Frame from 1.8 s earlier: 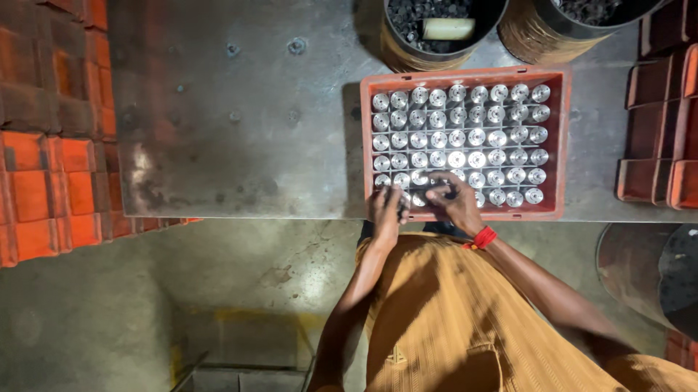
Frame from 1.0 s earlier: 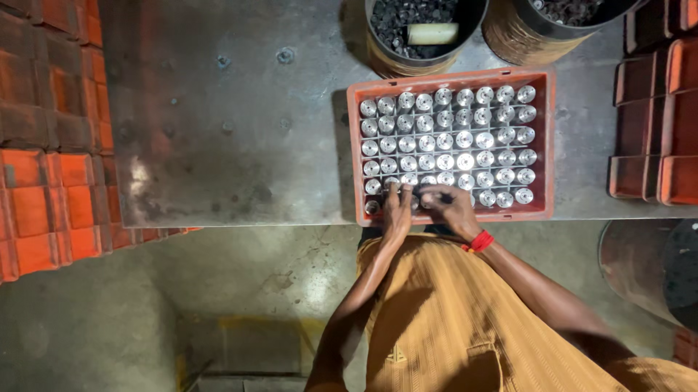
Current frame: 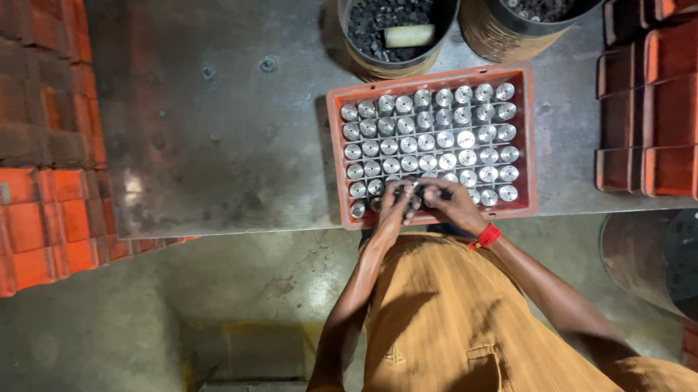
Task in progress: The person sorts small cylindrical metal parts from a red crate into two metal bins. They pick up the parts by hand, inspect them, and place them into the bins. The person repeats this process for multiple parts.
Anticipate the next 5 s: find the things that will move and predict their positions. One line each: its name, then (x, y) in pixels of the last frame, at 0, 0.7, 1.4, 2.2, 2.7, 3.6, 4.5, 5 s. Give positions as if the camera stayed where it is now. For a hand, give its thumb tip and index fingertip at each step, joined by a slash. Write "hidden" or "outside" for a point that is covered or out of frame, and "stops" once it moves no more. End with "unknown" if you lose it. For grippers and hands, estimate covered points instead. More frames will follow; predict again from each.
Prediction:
handful of small dark metal parts: (400, 196) (405, 205) (412, 205) (423, 202) (430, 202) (435, 201) (430, 202) (407, 205)
left hand: (406, 191)/(408, 188) (405, 185)/(416, 183) (413, 183)/(420, 187) (425, 182)/(429, 183) (439, 183)/(441, 179) (438, 181)/(446, 180) (431, 180)/(440, 179) (410, 185)/(414, 185)
right hand: (424, 195)/(420, 184) (426, 193)/(427, 190) (442, 200)/(447, 196) (451, 194)/(456, 190) (454, 204)/(452, 192) (467, 198)/(470, 192) (496, 173)/(498, 168) (512, 193)/(513, 175)

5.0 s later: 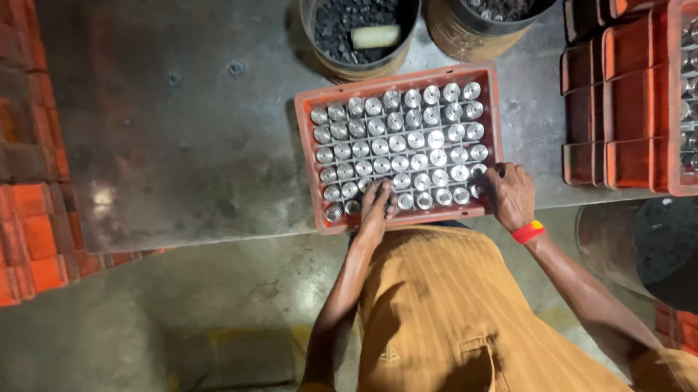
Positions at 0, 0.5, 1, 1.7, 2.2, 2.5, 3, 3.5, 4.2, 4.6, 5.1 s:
handful of small dark metal parts: (387, 205) (370, 195) (336, 216) (341, 204) (366, 201) hidden hidden hidden hidden hidden hidden
handful of small dark metal parts: hidden hidden hidden hidden hidden hidden hidden hidden hidden (453, 138) (391, 199)
left hand: (389, 185)/(393, 184) (370, 191)/(370, 183) (332, 197)/(336, 192) (345, 192)/(348, 192) (359, 189)/(364, 187) (357, 187)/(357, 186) (328, 179)/(304, 183) (317, 179)/(290, 179) (306, 187)/(283, 184) (334, 189)/(313, 182) (380, 182)/(400, 174)
right hand: (488, 188)/(488, 170) (380, 197)/(376, 190) (353, 187)/(353, 180) (370, 187)/(375, 185) (389, 189)/(387, 181) (380, 181)/(386, 175) outside (446, 25)/(446, 4) outside (452, 102)/(448, 120) (371, 197)/(375, 192)

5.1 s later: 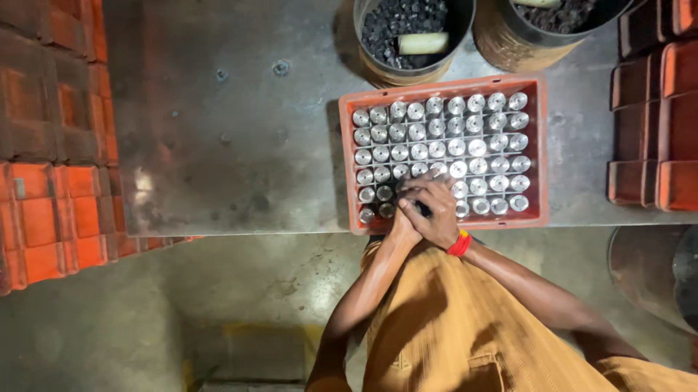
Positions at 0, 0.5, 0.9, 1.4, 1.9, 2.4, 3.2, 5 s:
handful of small dark metal parts: (421, 206) (398, 214) (398, 213) (403, 211) (419, 206) (410, 210) (427, 207) (409, 181)
left hand: (409, 188)/(431, 182) (404, 190)/(409, 194) (397, 193)/(405, 195) (399, 195)/(410, 191) (419, 194)/(424, 190) (408, 192)/(417, 194) (425, 184)/(437, 190) (420, 161)/(425, 158)
right hand: (402, 202)/(406, 197) (442, 189)/(444, 183) (429, 186)/(431, 183) (453, 190)/(455, 183) (441, 194)/(440, 182) (454, 194)/(457, 189) (478, 188)/(483, 184) (446, 169)/(445, 161)

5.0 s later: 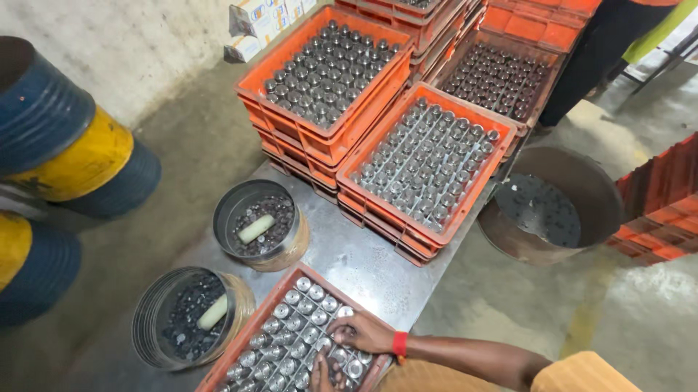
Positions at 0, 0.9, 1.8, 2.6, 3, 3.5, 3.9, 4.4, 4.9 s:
handful of small dark metal parts: (333, 372) hidden hidden hidden hidden hidden hidden outside outside
right hand: (338, 341)/(333, 335) (355, 331)/(351, 322) (349, 313)/(347, 294) (349, 333)/(347, 319) (352, 330)/(348, 317) (356, 347)/(350, 338) (338, 377)/(332, 364) (331, 385)/(321, 380) outside/(309, 389)

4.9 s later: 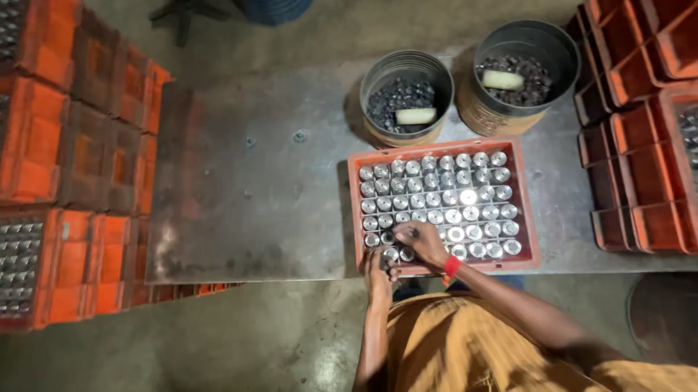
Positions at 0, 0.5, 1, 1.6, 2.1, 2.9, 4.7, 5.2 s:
handful of small dark metal parts: (385, 265) (377, 268) (389, 261) (408, 260) (396, 259) (400, 260) hidden hidden
left hand: (376, 251)/(384, 248) (369, 252)/(375, 244) (385, 249)/(386, 244) (403, 244)/(408, 240) (392, 238)/(397, 233) (395, 242)/(399, 242) unknown
right hand: (396, 236)/(395, 230) (369, 221)/(370, 214) (398, 226)/(400, 220) (415, 246)/(409, 242) (407, 219)/(409, 215) (420, 214)/(421, 210) (476, 86)/(484, 83) (498, 140)/(483, 157)

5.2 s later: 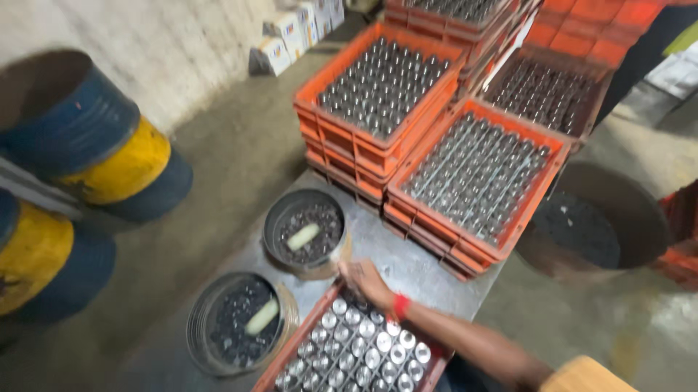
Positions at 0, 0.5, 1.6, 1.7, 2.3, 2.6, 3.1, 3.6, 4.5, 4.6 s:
handful of small dark metal parts: (351, 285) hidden outside outside outside outside outside outside outside outside
right hand: (343, 264)/(346, 281) (381, 362)/(380, 362) (368, 365)/(365, 358) (366, 358)/(368, 350) (385, 353)/(379, 341) (389, 342)/(384, 335) (410, 359)/(411, 364) (398, 389)/(378, 378) (400, 379)/(386, 378) (403, 377)/(396, 377)

